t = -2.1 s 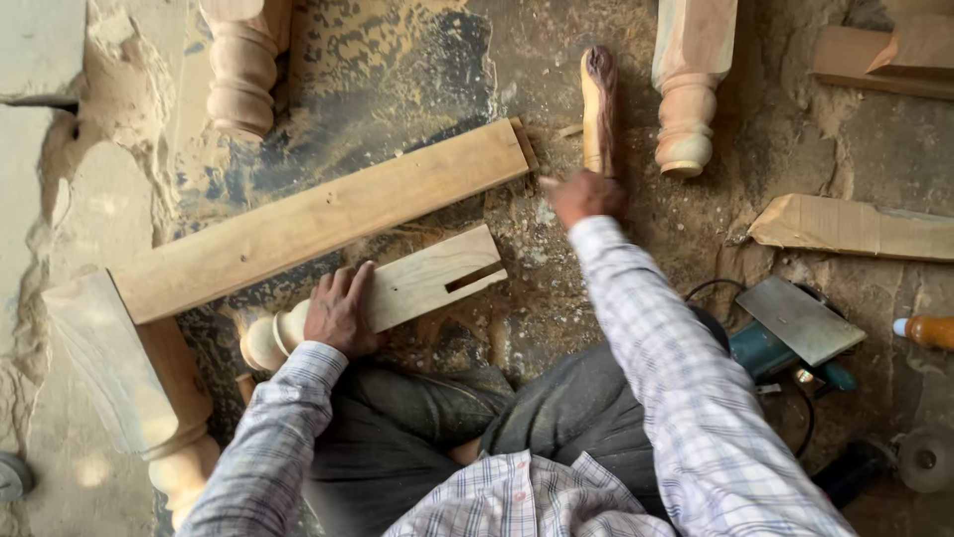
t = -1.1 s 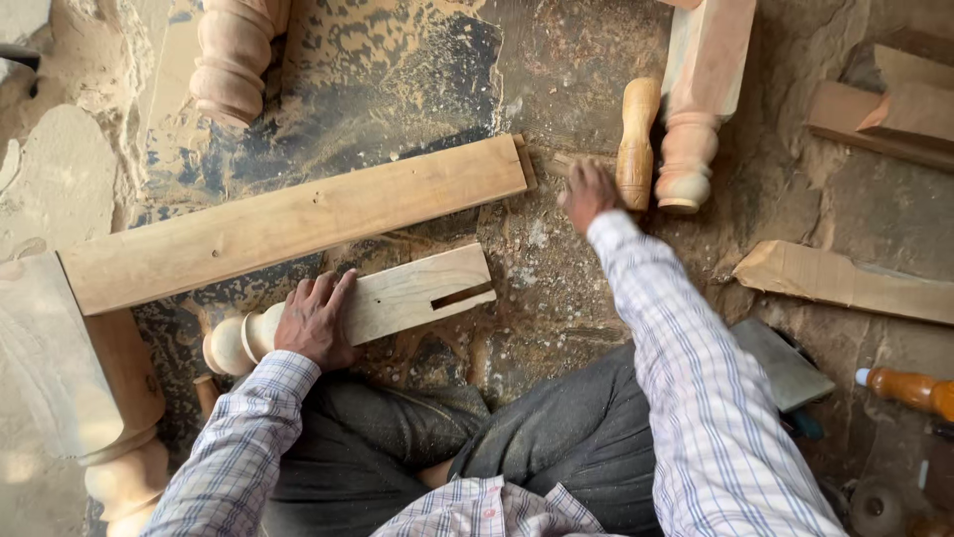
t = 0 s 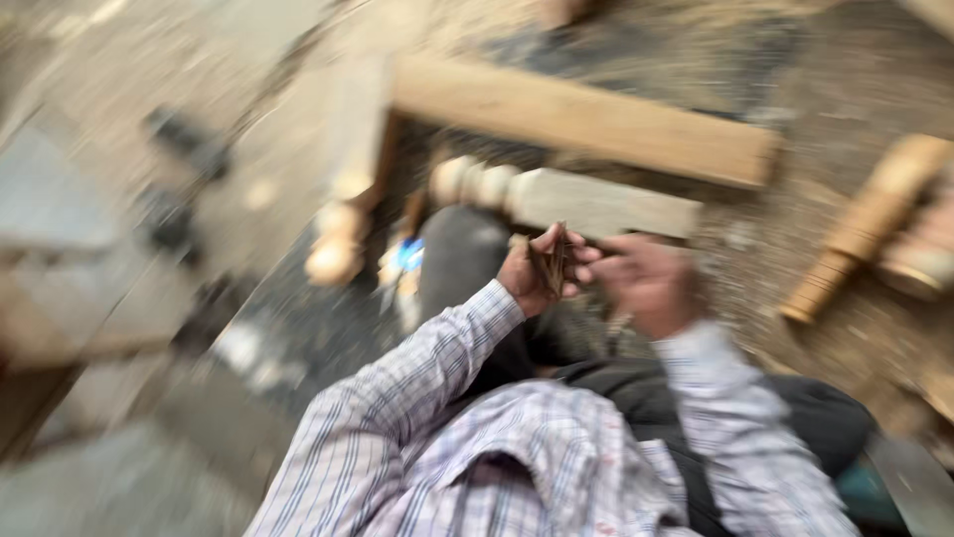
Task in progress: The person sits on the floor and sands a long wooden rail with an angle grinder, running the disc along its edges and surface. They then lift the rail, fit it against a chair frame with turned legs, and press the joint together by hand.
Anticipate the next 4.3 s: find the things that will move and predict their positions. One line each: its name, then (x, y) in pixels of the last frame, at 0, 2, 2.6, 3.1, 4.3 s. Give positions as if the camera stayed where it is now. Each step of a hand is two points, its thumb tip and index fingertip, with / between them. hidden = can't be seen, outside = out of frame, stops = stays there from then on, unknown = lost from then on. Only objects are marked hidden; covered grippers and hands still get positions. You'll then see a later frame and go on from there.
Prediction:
turned wooden leg with slot: (566, 200) (566, 200) (574, 199) (784, 214) (812, 250)
left hand: (548, 226)/(575, 243) (357, 258)/(325, 243) (594, 183)/(615, 155) (788, 247)/(763, 201) (575, 115)/(576, 114)
right hand: (618, 262)/(623, 248) (613, 315)/(625, 313) (604, 301)/(618, 301) (742, 254)/(829, 243) (777, 257)/(892, 239)

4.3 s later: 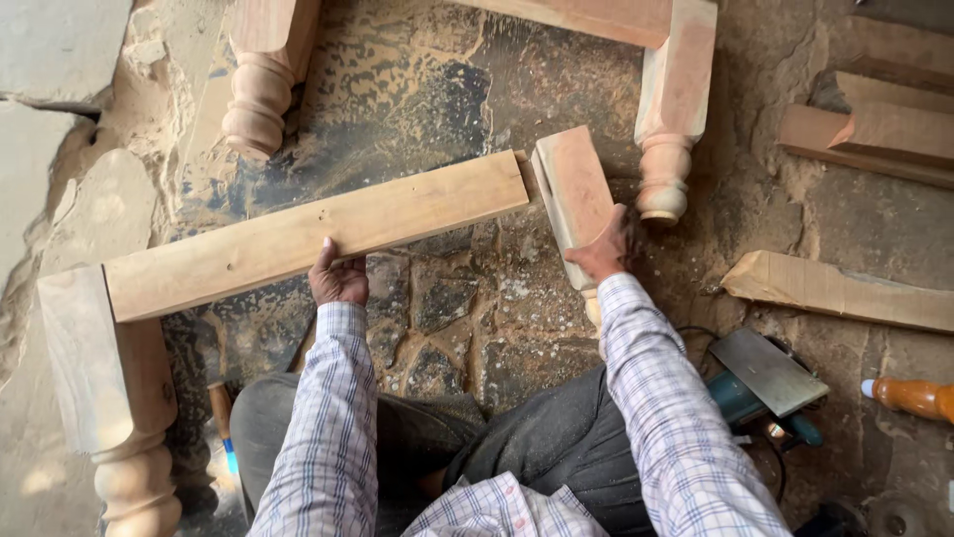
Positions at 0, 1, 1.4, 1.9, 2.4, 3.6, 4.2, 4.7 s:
turned wooden leg with slot: (587, 231) (616, 214) (591, 224) (570, 249) (572, 249) (570, 242) (618, 274) (626, 277)
long wooden rail: (319, 236) (318, 238) (318, 233) (299, 233) (302, 232) (330, 228) (375, 272) (394, 270)
pale turned wooden leg: (113, 403) (110, 398) (113, 402) (107, 399) (107, 400) (122, 380) (183, 401) (185, 412)
left hand: (321, 233)/(325, 229) (318, 243)/(323, 237) (322, 237)/(326, 232) (312, 238)/(317, 236) (314, 239)/(319, 238) (140, 363)/(28, 369) (190, 400)/(113, 403) (194, 407)/(127, 408)
right hand: (566, 252)/(628, 197) (574, 223)/(635, 181) (570, 240)/(626, 185) (545, 257)/(602, 212) (547, 262)/(602, 220) (536, 245)/(593, 182) (580, 289)/(644, 220) (569, 262)/(601, 250)

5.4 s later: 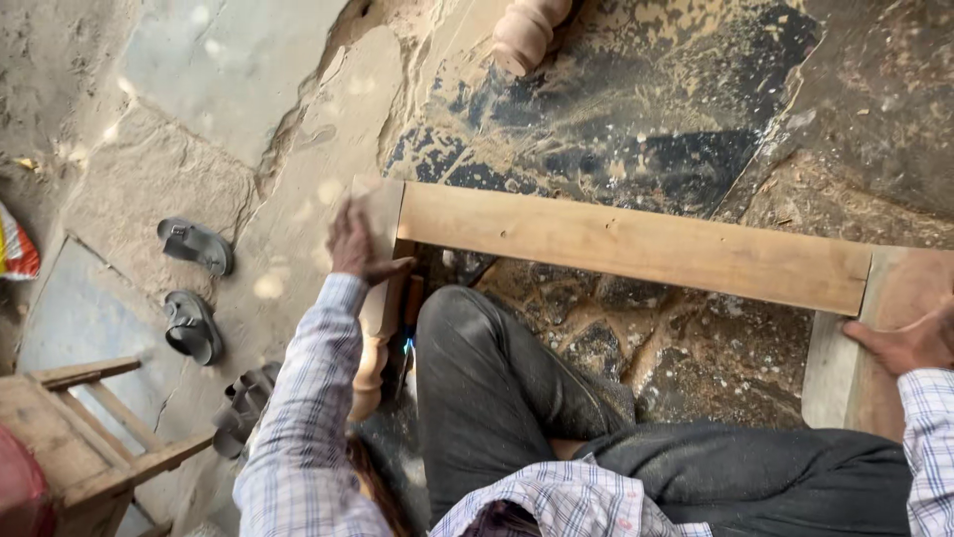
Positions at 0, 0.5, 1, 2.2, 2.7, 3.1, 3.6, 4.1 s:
turned wooden leg with slot: (876, 351) (849, 357) (820, 364) hidden hidden hidden hidden hidden
long wooden rail: (634, 248) (627, 248) (620, 251) (548, 223) (548, 220) (546, 220) (551, 235) (585, 230)
pale turned wooden leg: (376, 295) (377, 276) (375, 277) (373, 253) (372, 254) (371, 253) (372, 255) (372, 271)
left hand: (411, 265)/(355, 202) (419, 236)/(410, 177) (415, 200)/(367, 156) (423, 203)/(387, 176) (423, 205)/(387, 179) (423, 203)/(386, 175) (424, 209)/(386, 182) (392, 292)/(353, 222)

